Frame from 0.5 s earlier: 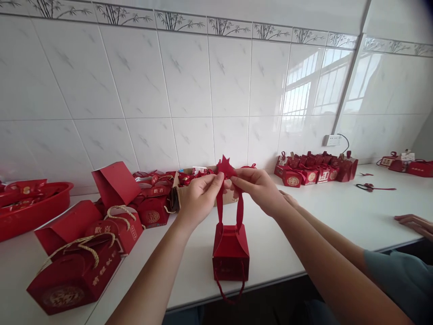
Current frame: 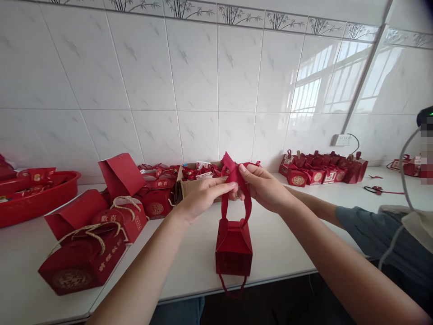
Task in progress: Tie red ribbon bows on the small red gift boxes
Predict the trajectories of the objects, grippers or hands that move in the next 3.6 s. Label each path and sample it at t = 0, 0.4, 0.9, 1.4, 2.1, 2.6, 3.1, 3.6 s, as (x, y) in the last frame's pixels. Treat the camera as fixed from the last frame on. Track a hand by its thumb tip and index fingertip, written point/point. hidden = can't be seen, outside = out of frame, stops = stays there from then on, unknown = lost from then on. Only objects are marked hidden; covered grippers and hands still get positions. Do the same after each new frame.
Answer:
red satin ribbon: (234, 185) (232, 197) (238, 187) (233, 230) (234, 232) (233, 230) (236, 223) (231, 225)
left hand: (238, 183)/(240, 197) (226, 184)/(227, 195) (222, 191)/(224, 194) (177, 235)/(167, 246) (226, 232)/(218, 232) (225, 234)/(212, 234) (235, 219)/(235, 222) (222, 226)/(217, 233)
right hand: (240, 166)/(234, 186) (240, 195)/(231, 200) (266, 178)/(254, 181) (298, 219)/(291, 217) (241, 228)/(252, 238) (255, 224)/(260, 235) (241, 221)/(236, 220) (235, 221)/(235, 226)

